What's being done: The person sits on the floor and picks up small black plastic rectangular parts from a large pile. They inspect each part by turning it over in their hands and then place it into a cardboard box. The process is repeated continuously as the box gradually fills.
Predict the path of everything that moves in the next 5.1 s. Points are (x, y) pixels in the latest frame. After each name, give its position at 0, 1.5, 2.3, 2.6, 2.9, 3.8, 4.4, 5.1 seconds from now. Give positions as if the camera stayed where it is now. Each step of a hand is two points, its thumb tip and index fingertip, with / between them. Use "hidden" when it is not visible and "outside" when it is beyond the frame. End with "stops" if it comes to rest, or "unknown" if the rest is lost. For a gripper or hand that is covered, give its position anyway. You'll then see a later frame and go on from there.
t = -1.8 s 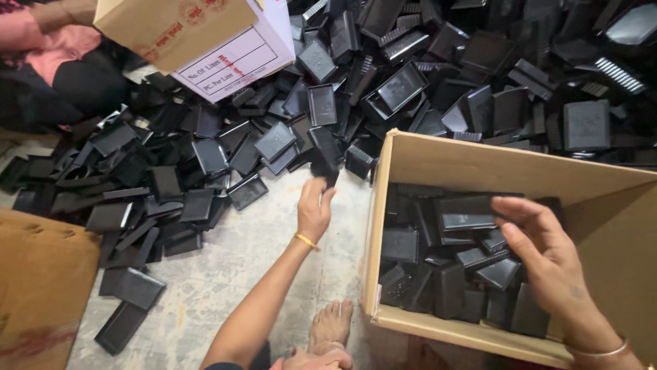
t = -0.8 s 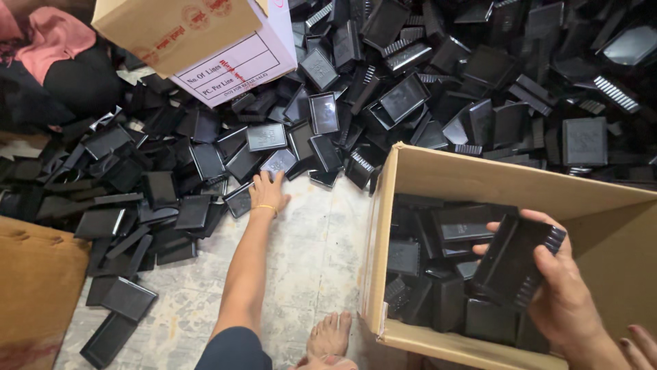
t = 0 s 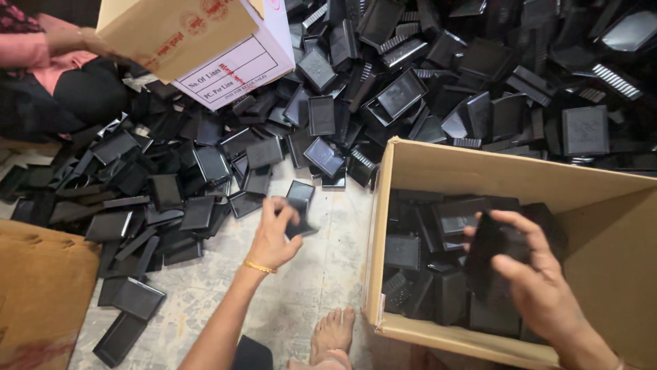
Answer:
black ribbed plastic case body: (495, 255) (445, 241) (472, 206) stops
flat black plastic lid: (298, 222) (290, 215) (290, 215) (290, 215) (290, 215) (384, 220) (428, 263) hidden
black plastic case body: hidden hidden hidden (246, 218) (257, 212) (423, 229) (463, 264) (504, 184)
left hand: (299, 237)/(294, 218) (433, 289)/(428, 218) (243, 182)/(229, 171) (269, 230)/(248, 206) (274, 218)/(246, 199) (423, 276)/(395, 189) (441, 325)/(453, 239) (311, 188)/(306, 175)
right hand: (494, 261)/(492, 212) (458, 243)/(464, 198) (512, 220)/(554, 180) (489, 234)/(497, 203) (490, 242)/(494, 209) (436, 294)/(452, 224) (453, 305)/(469, 224) (505, 233)/(559, 183)

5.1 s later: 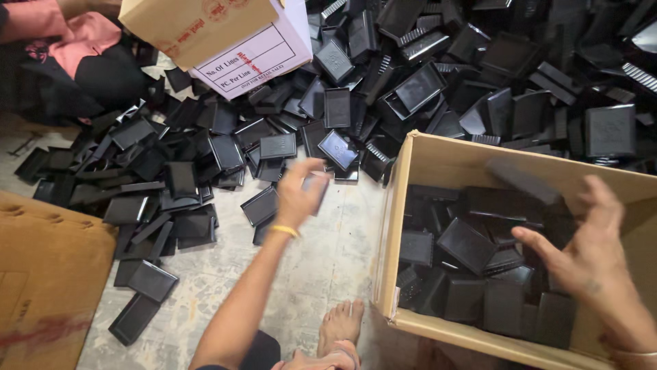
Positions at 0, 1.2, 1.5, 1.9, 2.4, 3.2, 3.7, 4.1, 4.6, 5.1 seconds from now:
black plastic case body: (524, 182) (601, 205) (601, 205) (601, 205) (601, 205) (601, 205) (601, 205) (601, 205) hidden hidden
glossy black plastic lid: (313, 190) (313, 190) (313, 190) (313, 190) (313, 190) (313, 190) (313, 190) (313, 190) (303, 193) (295, 196)
shallow black plastic lid: (261, 207) (287, 189) (358, 207) (429, 265) (508, 292) (428, 254) (492, 231) (478, 245) hidden hidden
black ribbed plastic case body: hidden (512, 227) (476, 236) (445, 257) (440, 241) (455, 246) (495, 242) (482, 229) (531, 176) (594, 204)
left hand: (324, 180)/(319, 167) (290, 205)/(281, 194) (335, 233)/(337, 216) (419, 295)/(458, 246) (413, 271)/(425, 199) (439, 289)/(428, 228) (455, 284)/(453, 227) (431, 268)/(435, 217) (334, 168)/(331, 161) (309, 209)/(288, 191)
right hand: (522, 232)/(582, 184) (507, 263)/(527, 196) (465, 275)/(486, 198) (441, 310)/(451, 219) (551, 305)/(487, 208) (453, 299)/(476, 212) (521, 243)/(515, 195) (503, 244)/(508, 215) (527, 215)/(608, 177) (500, 233)/(514, 203)

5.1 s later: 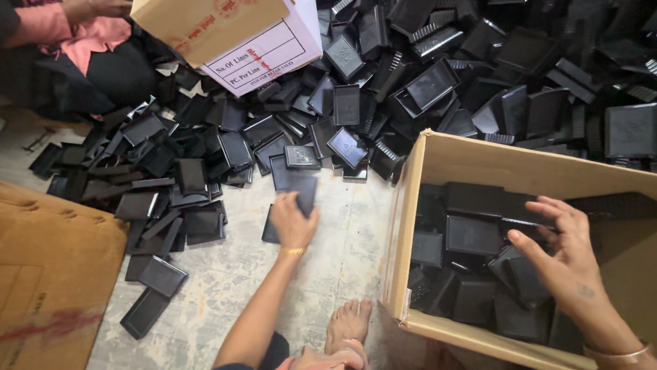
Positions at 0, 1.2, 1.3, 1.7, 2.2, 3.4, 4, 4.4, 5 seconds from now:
glossy black plastic lid: (303, 193) (299, 195) (299, 195) (299, 195) (299, 195) (299, 195) (314, 193) (445, 199) (452, 216)
shallow black plastic lid: (271, 226) (271, 226) (271, 226) (271, 226) (271, 226) (281, 227) (306, 219) hidden hidden
embossed black plastic lid: (302, 156) (378, 151) (493, 227) outside outside hidden hidden hidden hidden
black ribbed plastic case body: hidden (412, 154) (522, 230) outside outside hidden hidden hidden hidden
black ribbed plastic case body: hidden hidden hidden hidden hidden hidden hidden (464, 199) (489, 233)
left hand: (316, 207)/(295, 188) (386, 198)/(369, 150) (461, 265)/(454, 188) outside/(634, 300) outside (300, 226)/(275, 185) (321, 215)/(312, 169) (428, 233)/(467, 183) (448, 249)/(437, 197)
right hand: (513, 235)/(528, 203) (532, 230)/(545, 166) (543, 237)/(555, 158) outside outside (502, 238)/(507, 205) (481, 250)/(478, 222) (482, 230)/(473, 177) (477, 264)/(507, 186)

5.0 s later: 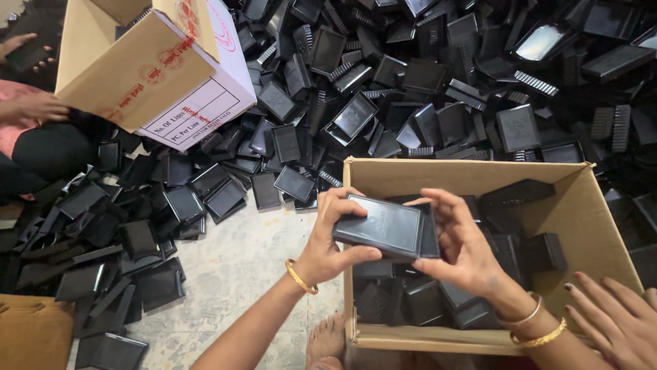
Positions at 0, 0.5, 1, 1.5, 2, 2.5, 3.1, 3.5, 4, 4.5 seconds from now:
glossy black plastic lid: (380, 226) (388, 224) (397, 228) (419, 229) (456, 228) hidden hidden hidden hidden hidden
black ribbed plastic case body: (423, 234) (401, 241) (399, 248) (425, 234) (457, 236) hidden hidden hidden hidden hidden
glossy black plastic lid: (295, 184) (295, 184) (295, 184) (295, 184) (298, 183) (321, 210) (393, 289) (404, 240) (410, 239) (413, 243)
black ribbed plastic case body: hidden hidden hidden hidden hidden (323, 217) (435, 210) (424, 234) (431, 239) (435, 244)
left hand: (385, 256)/(366, 212) (387, 247)/(374, 215) (391, 258)/(382, 222) (370, 254)/(369, 219) (303, 194)/(316, 171) (316, 231)/(315, 201) (391, 297)/(401, 249) (418, 277)/(392, 193) (432, 282)/(407, 193) (428, 302)/(405, 205)
right hand: (413, 264)/(422, 191) (416, 260)/(429, 192) (413, 259)/(424, 201) (443, 237)/(444, 214) (479, 240)/(489, 194) (470, 247)/(467, 213) (456, 226)/(456, 170) (420, 275)/(425, 220) (413, 284)/(422, 235) (426, 263)/(438, 210)

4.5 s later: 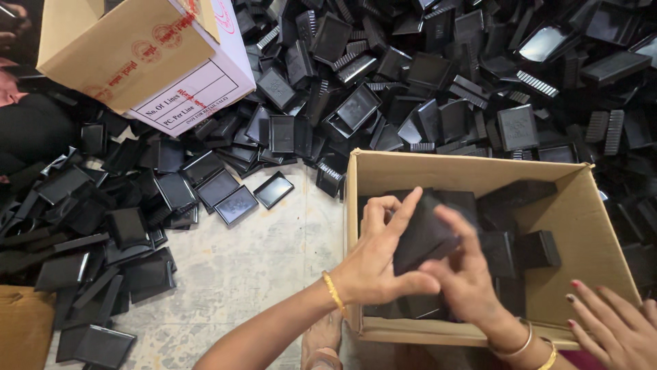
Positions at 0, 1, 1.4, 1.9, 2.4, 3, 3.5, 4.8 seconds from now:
shallow black plastic lid: (273, 190) (280, 193) (298, 184) (263, 238) (407, 224) (394, 219) (402, 253) hidden
black ribbed plastic case body: (330, 177) (330, 177) (330, 177) (286, 245) (425, 251) (427, 229) (434, 253) hidden
left hand: (432, 293)/(411, 197) (282, 212)/(275, 195) (316, 204)/(322, 172) (293, 229)/(296, 220) (405, 244)/(428, 227) (414, 257)/(388, 193) (417, 296)/(405, 231) (255, 232)/(248, 212)
right hand: (428, 254)/(441, 203) (475, 236)/(497, 188) (472, 244)/(482, 204) (457, 254)/(459, 218) (420, 285)/(421, 210) (422, 271)/(432, 207) (419, 292)/(436, 220) (460, 240)/(478, 197)

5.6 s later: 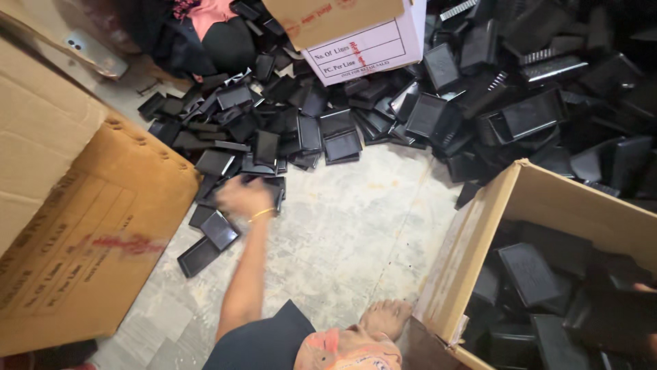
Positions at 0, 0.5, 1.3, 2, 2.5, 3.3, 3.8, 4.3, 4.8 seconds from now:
shallow black plastic lid: hidden (286, 187) (368, 215) (368, 215) (368, 215) (362, 211) (569, 260) hidden hidden
glossy black plastic lid: hidden hidden (434, 185) (477, 252) (540, 319) hidden hidden hidden hidden
black plastic case body: (611, 319) (590, 302) (568, 325) (548, 322) (585, 331) hidden hidden hidden hidden
left hand: (256, 179)/(237, 175) (297, 214)/(266, 198) (437, 211)/(463, 196) (459, 277)/(470, 234) (502, 362)/(547, 321) (368, 227)/(364, 188) (495, 304)/(521, 246) (339, 183)/(329, 159) (415, 242)/(422, 215)
right hand: (616, 329)/(649, 285) (577, 316)/(631, 276) (565, 352)/(609, 293) (562, 367)/(594, 285) outside/(624, 296) (607, 332)/outside (588, 324)/(637, 285) (526, 299)/(534, 270) (536, 308)/(542, 283)

